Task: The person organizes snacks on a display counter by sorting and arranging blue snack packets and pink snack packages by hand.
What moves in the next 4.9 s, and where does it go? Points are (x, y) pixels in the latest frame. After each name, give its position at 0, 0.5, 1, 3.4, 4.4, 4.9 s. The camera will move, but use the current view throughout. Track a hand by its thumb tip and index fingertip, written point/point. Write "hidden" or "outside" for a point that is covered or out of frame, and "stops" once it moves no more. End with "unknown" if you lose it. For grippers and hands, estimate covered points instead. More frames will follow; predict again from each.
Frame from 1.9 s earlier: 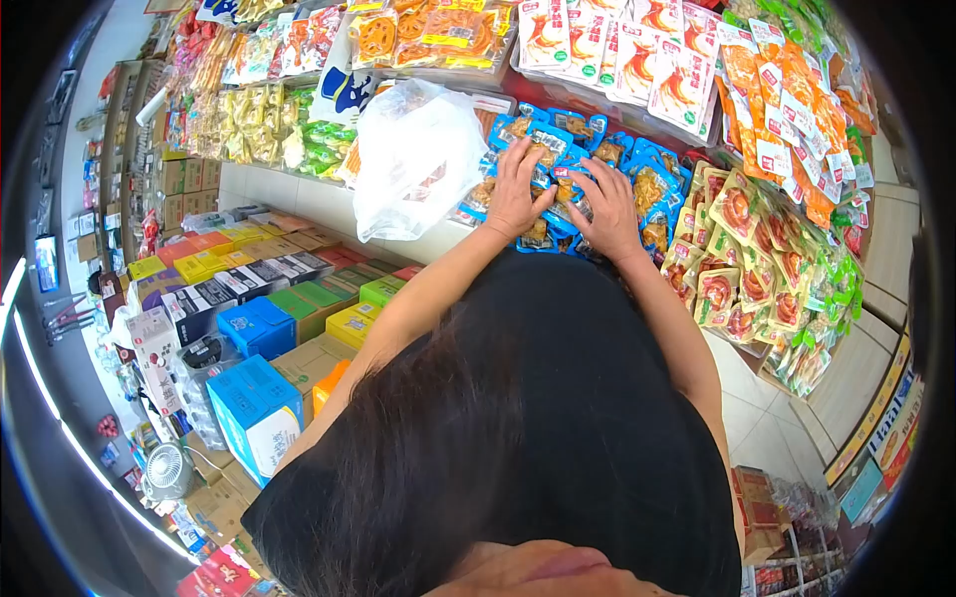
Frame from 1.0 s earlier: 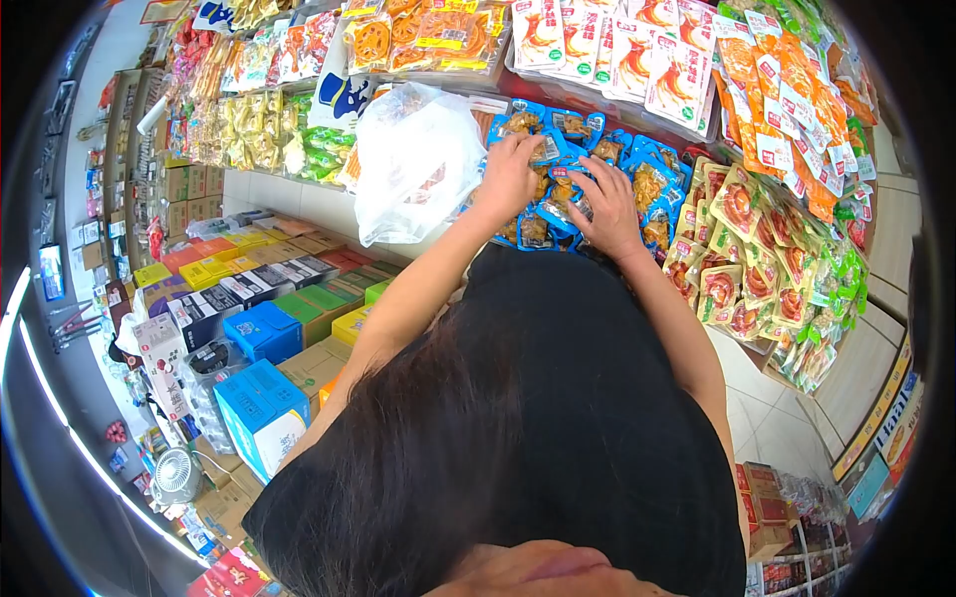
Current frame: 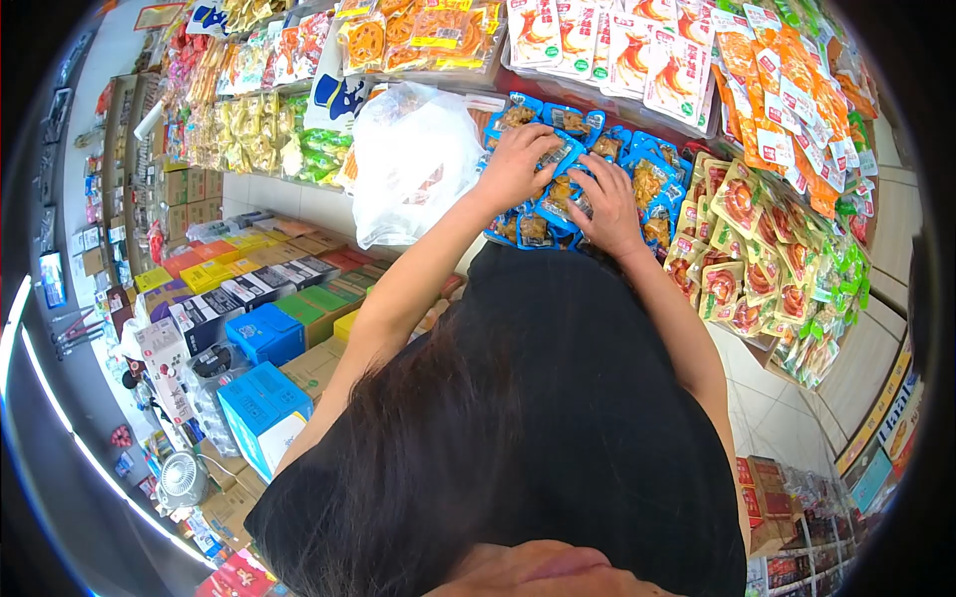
blue snack packet: (554, 155) (555, 156) (549, 156) (534, 175) stops
left hand: (549, 166)/(557, 144) (556, 175)/(559, 155) (539, 171)/(550, 164) (531, 122)/(535, 114) (535, 149)/(540, 143) (534, 148)/(538, 143)

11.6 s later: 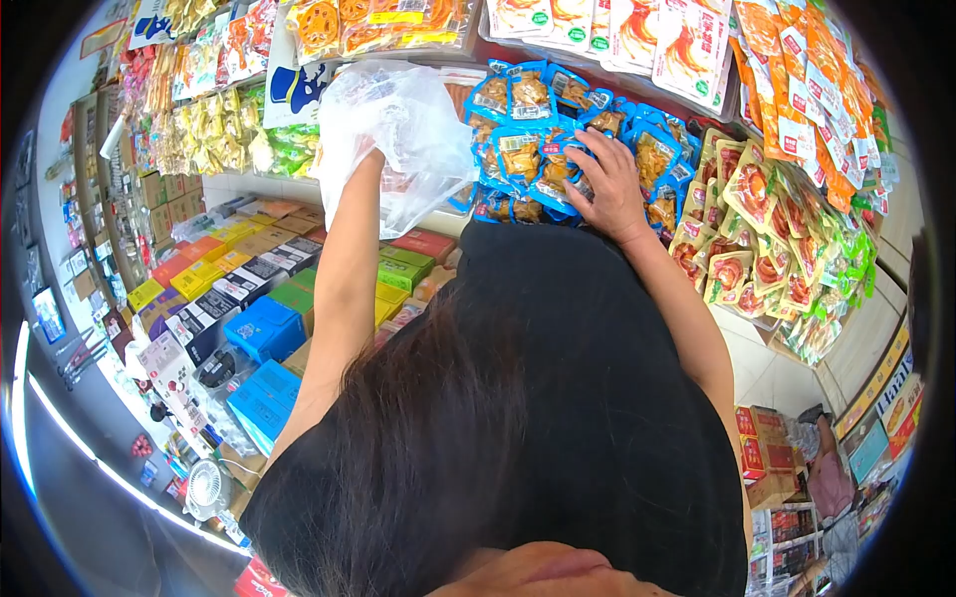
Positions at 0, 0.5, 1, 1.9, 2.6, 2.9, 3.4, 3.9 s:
blue snack packet: (518, 160) (518, 160) (518, 160) (501, 166) (517, 156) (506, 155) (515, 132) (532, 131)

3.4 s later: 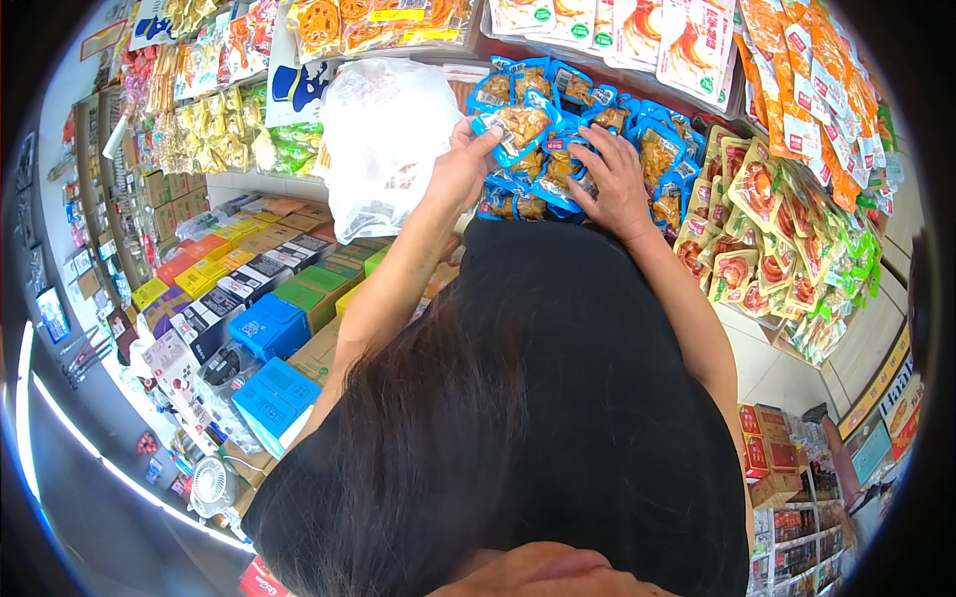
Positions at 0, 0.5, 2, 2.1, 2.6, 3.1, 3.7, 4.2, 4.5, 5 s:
left hand: (498, 128)/(490, 113) (523, 142)/(526, 136) (526, 143)/(511, 120) (525, 140)/(515, 110) (527, 154)/(528, 113) stops

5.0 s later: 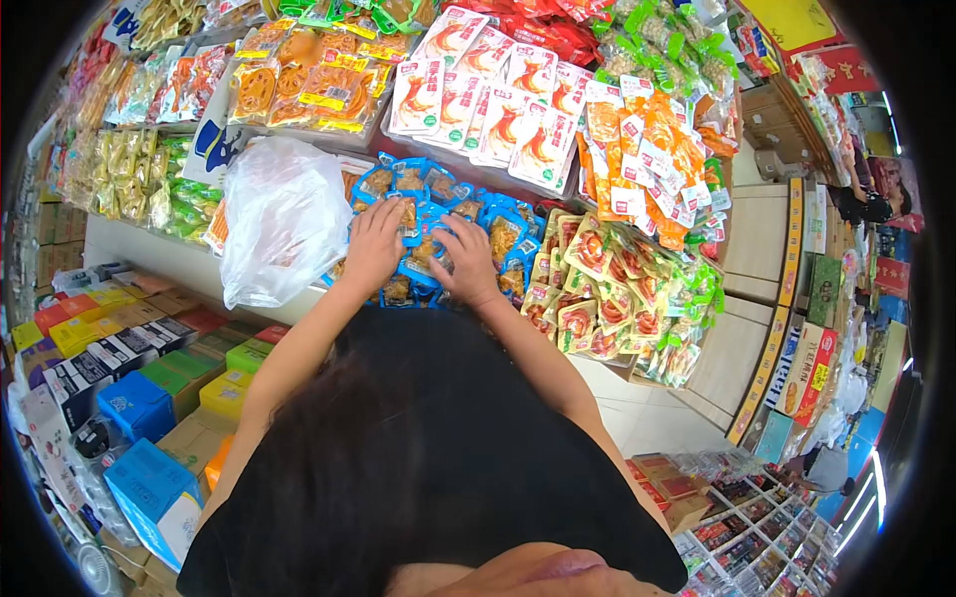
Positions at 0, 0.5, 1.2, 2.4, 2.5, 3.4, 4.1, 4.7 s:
left hand: (396, 235)/(401, 202) (393, 238)/(398, 205) (393, 236)/(400, 205) (397, 235)/(401, 204) (397, 236)/(402, 205) (395, 285)/(400, 242) (395, 311)/(410, 262) (369, 303)/(378, 260)

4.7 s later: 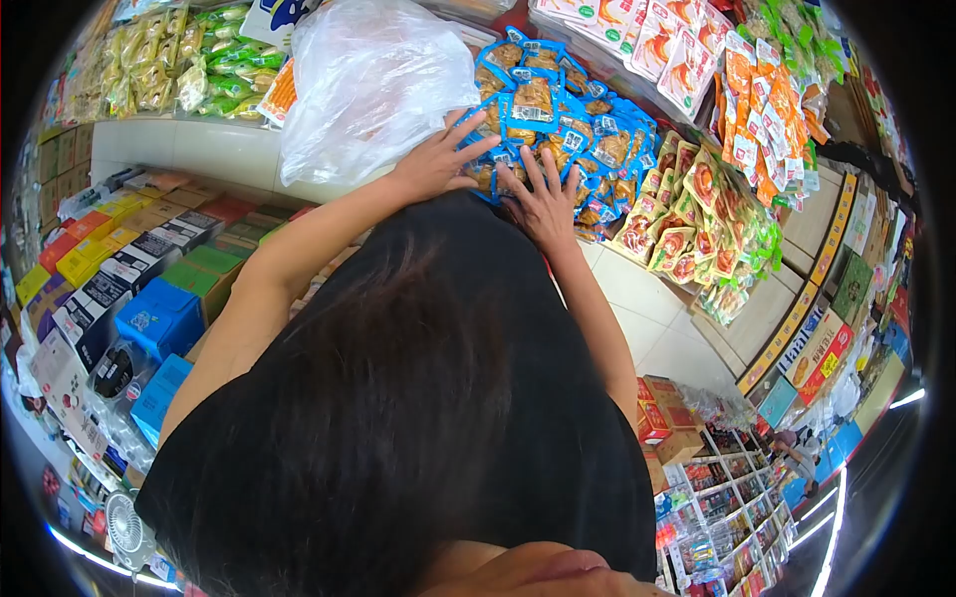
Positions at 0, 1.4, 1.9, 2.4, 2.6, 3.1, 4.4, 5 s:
left hand: (474, 187)/(499, 142) (457, 164)/(453, 106) (440, 154)/(442, 108) (420, 136)/(418, 115) (424, 138)/(420, 122) (422, 127)/(417, 127) (594, 185)/(589, 182) (606, 225)/(619, 200)
right hand: (505, 202)/(500, 168) (507, 196)/(508, 161) (522, 198)/(529, 167) (548, 223)/(553, 199) (552, 242)/(553, 219) (540, 268)/(538, 255) (579, 287)/(578, 284) (610, 274)/(606, 271)

